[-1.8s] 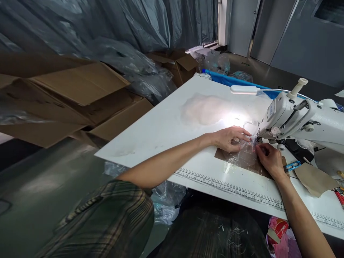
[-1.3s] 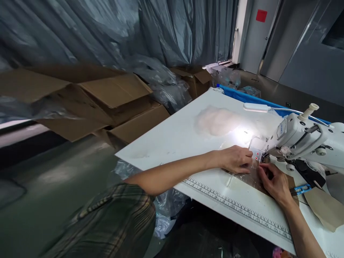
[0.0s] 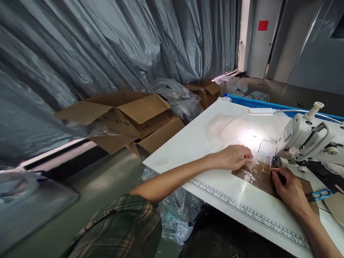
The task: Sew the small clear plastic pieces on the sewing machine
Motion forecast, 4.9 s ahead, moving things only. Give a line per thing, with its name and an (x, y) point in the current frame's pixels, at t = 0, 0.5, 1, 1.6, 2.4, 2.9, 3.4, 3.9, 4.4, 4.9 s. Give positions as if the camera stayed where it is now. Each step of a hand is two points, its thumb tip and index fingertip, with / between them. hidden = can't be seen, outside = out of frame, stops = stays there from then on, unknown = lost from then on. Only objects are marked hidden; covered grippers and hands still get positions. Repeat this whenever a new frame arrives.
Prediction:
translucent plastic piece: (254, 162) (260, 170) (268, 190) (263, 178) (260, 177) (260, 171) (266, 177) (268, 177) (266, 176) (267, 174)
left hand: (250, 161)/(249, 162) (253, 157)/(252, 158) (269, 179)/(267, 179) (262, 174)/(263, 175) (263, 161)/(260, 162) (267, 160)/(264, 158) (264, 176)/(260, 175) (266, 177)/(264, 177) (265, 177)/(262, 178) (265, 176)/(262, 178)

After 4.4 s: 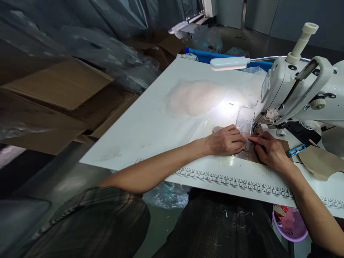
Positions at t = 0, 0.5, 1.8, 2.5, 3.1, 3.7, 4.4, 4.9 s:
translucent plastic piece: (246, 145) (247, 143) (243, 142) (245, 139) (244, 134) (246, 134) (247, 137) (247, 140)
left hand: (244, 147)/(242, 148) (244, 145)/(241, 148) (243, 148)/(243, 136) (249, 141)/(248, 132) (248, 135)/(250, 130) (249, 136)/(249, 132) (248, 138)/(245, 136) (243, 146)/(245, 146)
right hand: (256, 144)/(246, 138) (259, 144)/(248, 138) (256, 150)/(245, 145) (256, 149)/(245, 144) (256, 146)/(247, 141) stops

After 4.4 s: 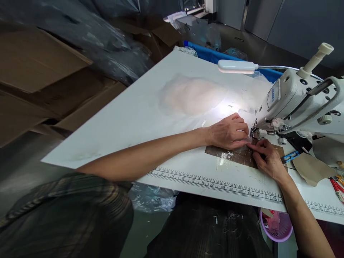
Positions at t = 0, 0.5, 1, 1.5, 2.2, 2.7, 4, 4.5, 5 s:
translucent plastic piece: (245, 142) (245, 145) (246, 141) (246, 134) (247, 130) (247, 127) hidden hidden hidden
translucent plastic piece: hidden hidden hidden hidden hidden hidden hidden (242, 152) (237, 146)
left hand: (247, 143)/(244, 140) (241, 151)/(242, 150) (241, 151)/(242, 149) (240, 152)/(242, 146) (243, 150)/(243, 139) (245, 149)/(244, 135) (203, 133)/(202, 132) (250, 157)/(248, 158) (242, 119)/(246, 115)
right hand: (254, 151)/(245, 145) (255, 151)/(245, 145) (254, 151)/(246, 144) (253, 148)/(247, 140) (258, 145)/(252, 139) (267, 144)/(263, 141) (262, 168)/(258, 158) (249, 166)/(248, 144) (251, 145)/(250, 146)

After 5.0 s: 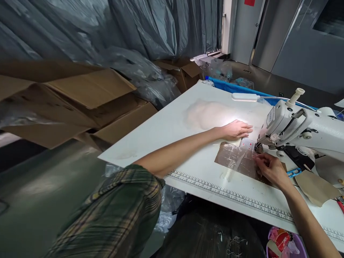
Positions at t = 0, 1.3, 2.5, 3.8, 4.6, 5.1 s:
translucent plastic piece: (242, 158) (246, 162) (247, 159) (248, 163) stops
left hand: (247, 135)/(251, 132) (247, 161)/(250, 153) (246, 152)/(253, 150) (251, 161)/(249, 163) stops
right hand: (254, 157)/(253, 160) (255, 160)/(253, 160) (252, 164)/(249, 164) (257, 161)/(249, 154) (261, 161)/(252, 155) (260, 163)/(251, 157)

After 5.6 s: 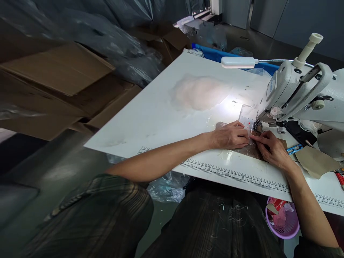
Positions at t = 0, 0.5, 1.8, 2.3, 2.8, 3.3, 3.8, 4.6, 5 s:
translucent plastic piece: (248, 142) (247, 144) (245, 136) (245, 136) (246, 132) (247, 138) (248, 137) (248, 130) (248, 126)
left hand: (247, 143)/(246, 144) (247, 143)/(246, 142) (249, 132)/(250, 130) (250, 133)/(251, 131) (251, 133)/(251, 128) (247, 139)/(245, 141) (247, 142)/(244, 143) (246, 141)/(246, 138) (247, 140)/(247, 134)

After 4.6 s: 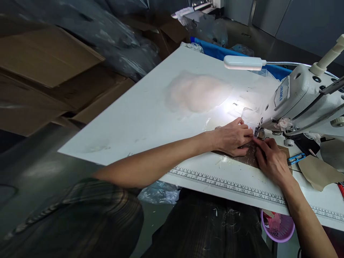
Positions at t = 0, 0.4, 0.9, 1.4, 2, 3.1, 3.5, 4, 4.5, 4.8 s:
translucent plastic piece: (249, 136) (250, 132) (250, 130) (250, 126) (250, 120) (259, 100) hidden hidden hidden hidden
translucent plastic piece: hidden hidden hidden hidden hidden hidden hidden (201, 103) (229, 146) (222, 147)
left hand: (248, 148)/(247, 144) (248, 147)/(248, 140) (251, 145)/(251, 134) (252, 144)/(251, 133) (250, 137)/(255, 128) (261, 104)/(265, 100) (230, 92)/(236, 84) (204, 101)/(203, 103) (229, 155)/(221, 156) (223, 126)/(224, 125)
right hand: (258, 147)/(252, 138) (257, 145)/(253, 138) (264, 144)/(257, 140) (272, 140)/(269, 141) (267, 144)/(264, 141) (264, 146)/(260, 140) stops

